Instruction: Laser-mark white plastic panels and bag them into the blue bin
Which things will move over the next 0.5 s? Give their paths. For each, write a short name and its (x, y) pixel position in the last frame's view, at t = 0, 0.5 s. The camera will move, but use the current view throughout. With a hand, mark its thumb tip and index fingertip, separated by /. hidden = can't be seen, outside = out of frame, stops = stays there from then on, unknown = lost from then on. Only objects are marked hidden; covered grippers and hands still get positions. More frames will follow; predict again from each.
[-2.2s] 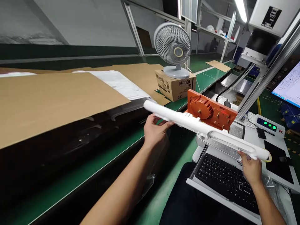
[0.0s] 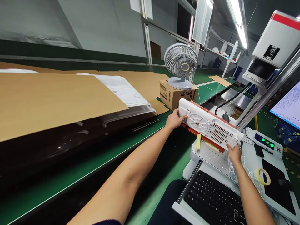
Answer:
right hand: (227, 144)/(229, 145) (230, 149)/(236, 145)

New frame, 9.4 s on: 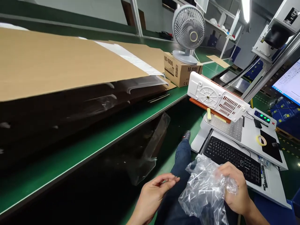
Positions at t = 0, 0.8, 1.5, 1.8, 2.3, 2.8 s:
clear plastic bag: (207, 191) (193, 185) (255, 178) (256, 172) (253, 184) (243, 151)
right hand: (217, 182)/(215, 183) (203, 179)/(203, 173) (258, 178)/(254, 171) (261, 179)/(256, 162) (246, 183)/(246, 173) (242, 153)/(243, 145)

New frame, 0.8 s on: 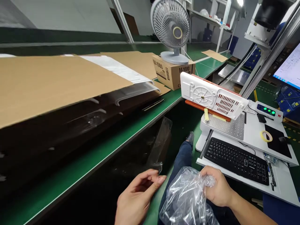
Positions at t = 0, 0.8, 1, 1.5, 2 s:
clear plastic bag: (187, 199) (259, 183) (260, 176) (257, 190) (243, 154)
left hand: (164, 176)/(157, 172) (255, 186)/(254, 168) (252, 175)/(255, 168) (251, 198)/(251, 179) (194, 137)/(190, 131)
right hand: (199, 191)/(198, 183) (263, 183)/(258, 174) (265, 184)/(261, 163) (250, 188)/(250, 176) (242, 157)/(244, 146)

